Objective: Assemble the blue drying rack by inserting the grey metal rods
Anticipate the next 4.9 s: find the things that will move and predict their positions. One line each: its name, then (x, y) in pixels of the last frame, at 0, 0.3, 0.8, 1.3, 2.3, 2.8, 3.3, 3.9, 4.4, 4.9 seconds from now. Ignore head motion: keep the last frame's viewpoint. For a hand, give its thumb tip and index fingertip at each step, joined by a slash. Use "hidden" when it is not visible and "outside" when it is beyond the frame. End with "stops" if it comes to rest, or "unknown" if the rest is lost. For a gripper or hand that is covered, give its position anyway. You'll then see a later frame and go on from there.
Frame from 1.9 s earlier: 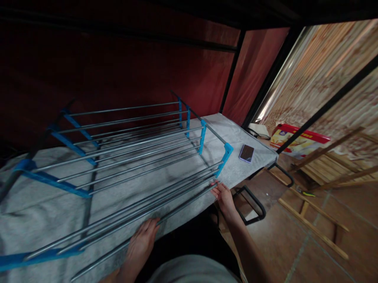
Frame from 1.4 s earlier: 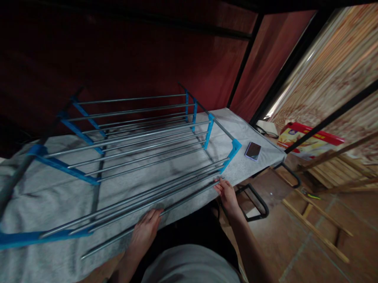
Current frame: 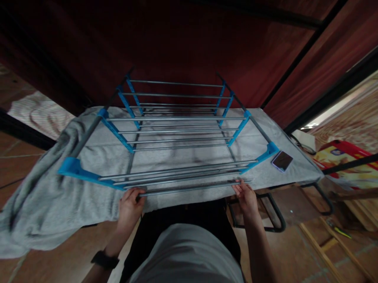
grey metal rod: (190, 189) (187, 191) (188, 192) (175, 193) (197, 196) (182, 192) (186, 190) (182, 188) (182, 190) (186, 189)
left hand: (143, 195)/(144, 193) (138, 199)/(133, 197) (132, 198)/(131, 199) (157, 197)/(160, 193) (187, 201)/(194, 194) (180, 197)/(188, 190) (171, 197)/(181, 187) (158, 195)/(160, 192) (150, 198)/(152, 194) (158, 197)/(158, 193)
right hand: (241, 181)/(243, 183) (239, 183)/(241, 182) (240, 186)/(240, 184) (233, 193)/(231, 190) unknown

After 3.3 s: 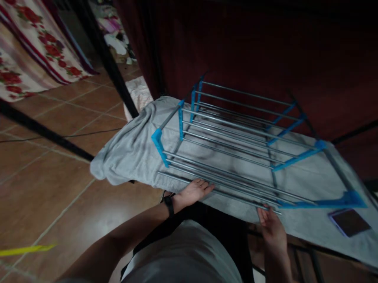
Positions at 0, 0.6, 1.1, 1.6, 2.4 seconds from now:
grey metal rod: (216, 191) (213, 187) (213, 189) (217, 190) (225, 195)
left hand: (202, 190)/(213, 186) (192, 182)/(193, 181) (185, 182)/(187, 179) (191, 184)/(191, 181) (173, 177)/(178, 176)
right hand: (269, 210)/(269, 210) (280, 210)/(280, 210) (282, 211)/(282, 213) (275, 210)/(279, 213) (269, 218)/(264, 212)

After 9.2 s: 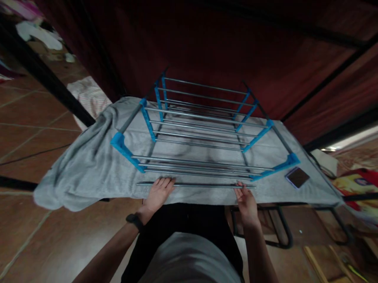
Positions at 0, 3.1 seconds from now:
left hand: (171, 187)/(175, 181) (148, 184)/(149, 180)

